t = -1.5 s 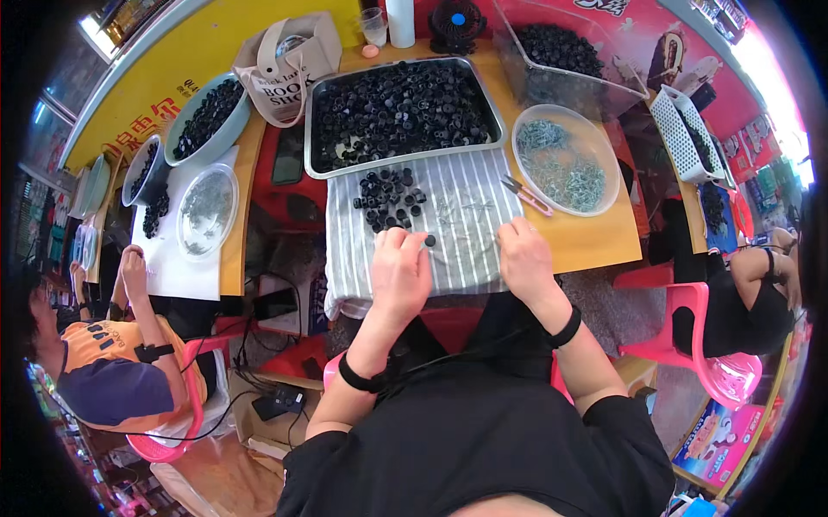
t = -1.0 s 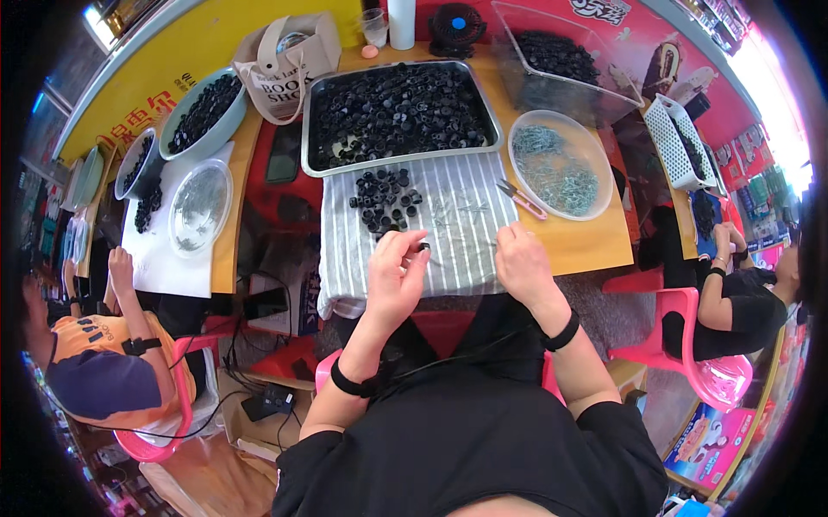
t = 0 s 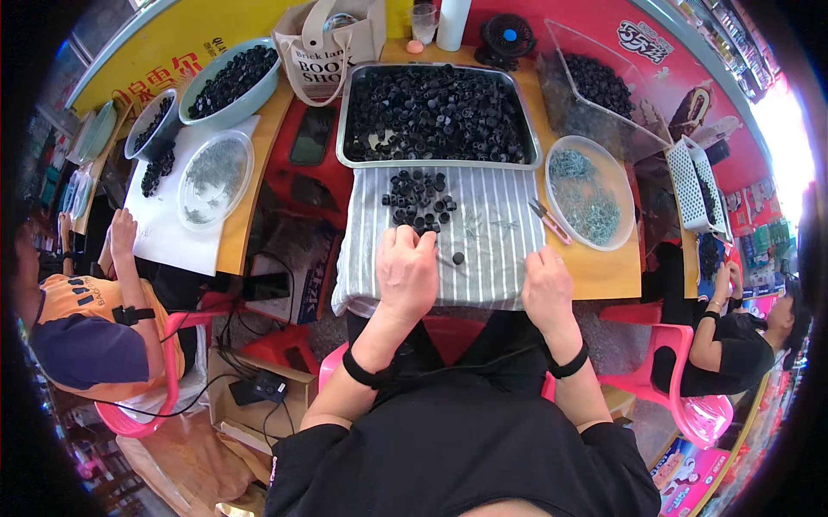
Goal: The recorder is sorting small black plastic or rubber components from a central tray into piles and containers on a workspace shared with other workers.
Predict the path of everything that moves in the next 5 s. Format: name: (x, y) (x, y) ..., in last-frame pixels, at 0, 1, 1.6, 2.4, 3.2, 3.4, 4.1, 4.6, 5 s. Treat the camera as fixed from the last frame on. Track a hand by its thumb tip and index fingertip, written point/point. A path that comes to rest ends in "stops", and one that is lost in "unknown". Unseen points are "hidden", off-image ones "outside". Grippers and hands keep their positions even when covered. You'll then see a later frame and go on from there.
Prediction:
small black plastic cap: (458, 258) hidden hidden hidden (456, 258) (473, 269) (490, 283) stops
small black plastic insert: hidden (484, 269) (495, 279) (495, 281) (505, 276) (503, 275) (495, 286) (497, 285) hidden
left hand: (431, 252)/(432, 243) (479, 275)/(483, 237) (490, 285)/(501, 249) (491, 290)/(493, 254) (446, 267)/(457, 248) (463, 275)/(468, 259) (473, 284)/(486, 269) stops
right hand: (532, 272)/(532, 270) (511, 269)/(510, 265) (507, 279)/(504, 272) (501, 286)/(497, 267) (516, 274)/(512, 270) (511, 278)/(509, 270) (498, 293)/(502, 284) stops

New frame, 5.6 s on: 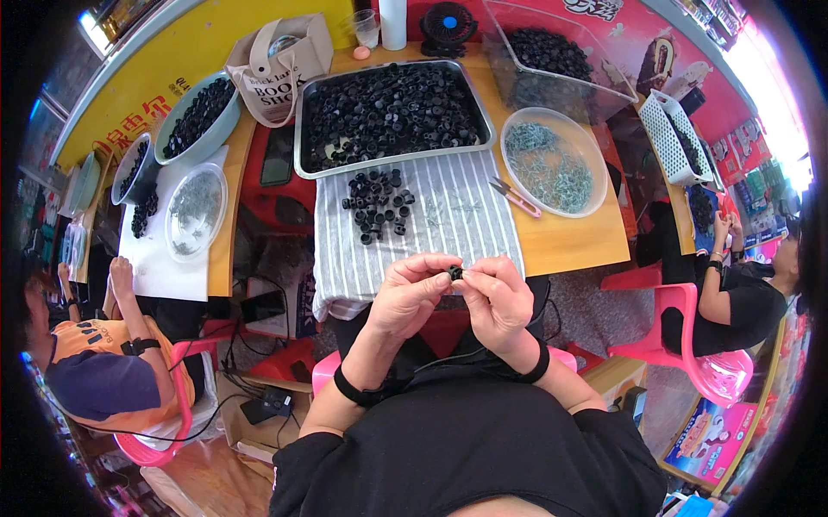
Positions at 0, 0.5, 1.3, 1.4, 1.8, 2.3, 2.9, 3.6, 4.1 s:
small black plastic cap: (455, 271) (455, 274) (454, 275) (453, 274) (452, 274) (451, 273) (455, 268) (448, 255) hidden
left hand: (442, 279)/(451, 259) (441, 281)/(450, 262) (440, 285)/(453, 264) (440, 284)/(452, 264) (442, 286)/(452, 264) (442, 285)/(452, 263) (458, 289)/(460, 259) (449, 277)/(440, 233) (406, 252)/(415, 264)
right hand: (456, 283)/(467, 275) (452, 287)/(466, 280) (449, 287)/(464, 284) (449, 287)/(465, 284) (447, 285)/(467, 284) (443, 283)/(465, 282) (446, 277)/(471, 273) (440, 267)/(456, 247) (536, 46)/(552, 35)

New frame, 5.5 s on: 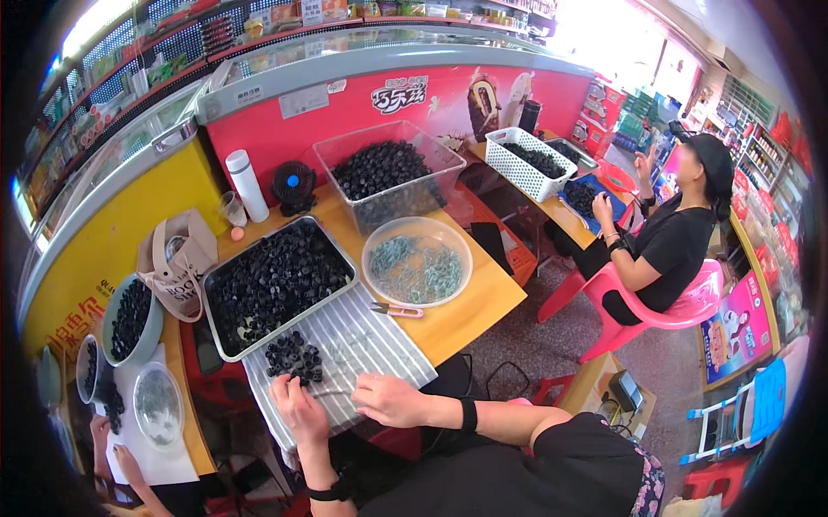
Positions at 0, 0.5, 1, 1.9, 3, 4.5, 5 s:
small black plastic cap: hidden (300, 393) (326, 383) (375, 372) (375, 372) (357, 377) (353, 378)
left hand: (300, 393)/(295, 378) (301, 400)/(296, 391) (324, 392)/(315, 386) (328, 382)/(317, 376) (360, 384)/(352, 373) stops
right hand: (362, 411)/(363, 401) (356, 410)/(359, 401) (348, 390)/(342, 379) (387, 369)/(385, 366) (377, 345)/(378, 343) (377, 366)/(371, 362) (379, 374)/(372, 367)

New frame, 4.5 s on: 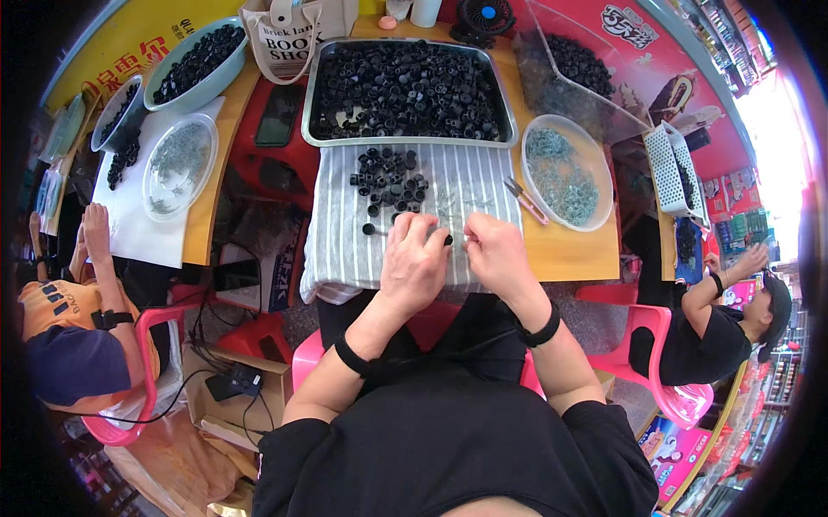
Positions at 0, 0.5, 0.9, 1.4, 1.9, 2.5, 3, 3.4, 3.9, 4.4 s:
left hand: (444, 249)/(445, 232) (439, 251)/(440, 229) (436, 249)/(440, 225) (442, 269)/(449, 251) (441, 281)/(451, 273) (428, 237)/(439, 220) (428, 241)/(438, 223) stops
right hand: (474, 242)/(472, 234) (468, 250)/(468, 240) (459, 248)/(456, 237) (471, 256)/(469, 248) (480, 254)/(475, 244) (476, 263)/(466, 249) (461, 259)/(466, 246) (452, 255)/(456, 244) stops

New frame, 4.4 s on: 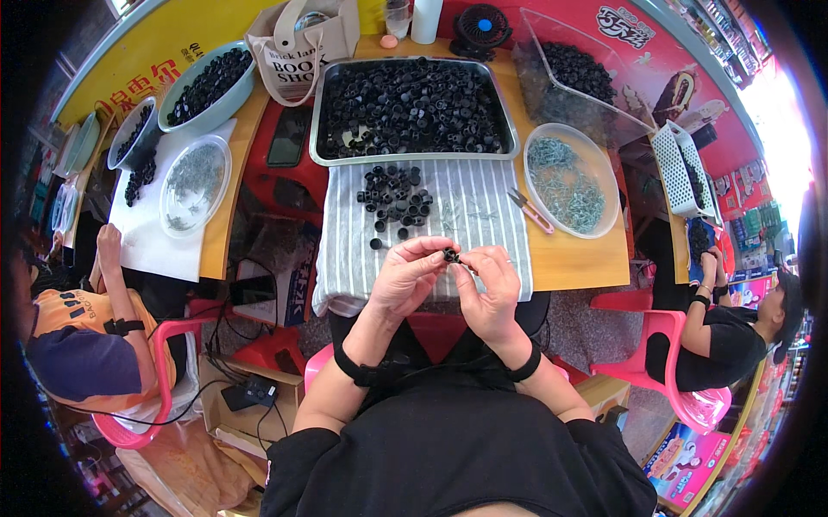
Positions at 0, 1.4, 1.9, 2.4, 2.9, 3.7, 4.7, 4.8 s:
small black plastic cap: (449, 255) (448, 253) (447, 253) (447, 252) (447, 252) (512, 199) hidden hidden
left hand: (437, 257)/(446, 240) (437, 255)/(447, 243) (437, 254)/(447, 244) (437, 256)/(447, 244) (443, 265)/(446, 243) (451, 281)/(455, 250) (382, 250)/(373, 234) (380, 250)/(374, 234)
right hand: (458, 268)/(463, 260) (448, 261)/(457, 263) (447, 261)/(455, 262) (444, 258)/(455, 259) (444, 257)/(458, 253) (509, 220)/(514, 213) (409, 240)/(412, 232) (408, 244)/(415, 238)

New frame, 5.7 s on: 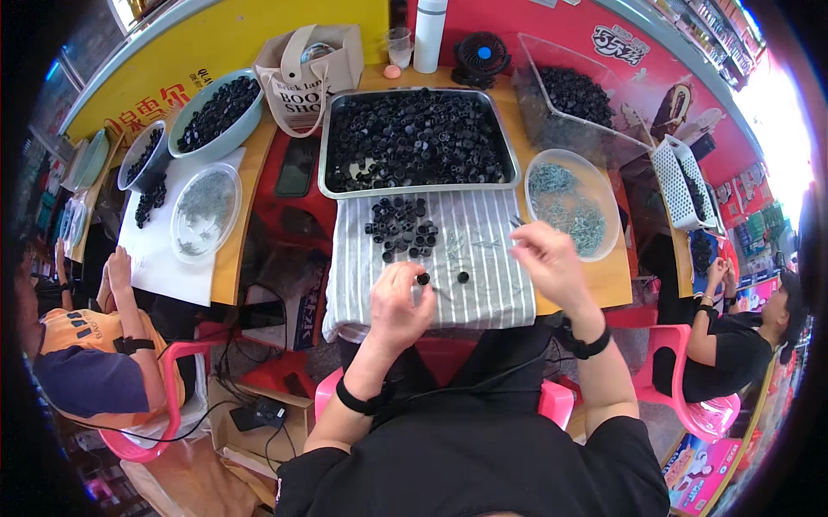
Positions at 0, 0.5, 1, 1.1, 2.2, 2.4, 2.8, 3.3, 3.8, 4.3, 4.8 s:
small black plastic insert: hidden hidden hidden hidden hidden hidden hidden (438, 273) (446, 282) (451, 283) (465, 298)
left hand: (423, 287)/(422, 273) (420, 283)/(415, 269) (407, 275)/(407, 258) (400, 267)/(401, 251) (396, 258)/(401, 250) (400, 261)/(404, 253) (438, 305)/(436, 303) (426, 276)/(434, 264) (431, 282)/(439, 273) (436, 287)/(444, 277) (454, 295)/(465, 280)
right hand: (517, 251)/(515, 239) (462, 260)/(462, 254) (458, 263)/(460, 254) (459, 264)/(461, 255) (494, 276)/(494, 272) (494, 278)/(494, 274) (495, 278)/(494, 271) (493, 277)/(496, 277) (460, 288)/(462, 287) (456, 297)/(454, 294) (464, 307)/(461, 293)

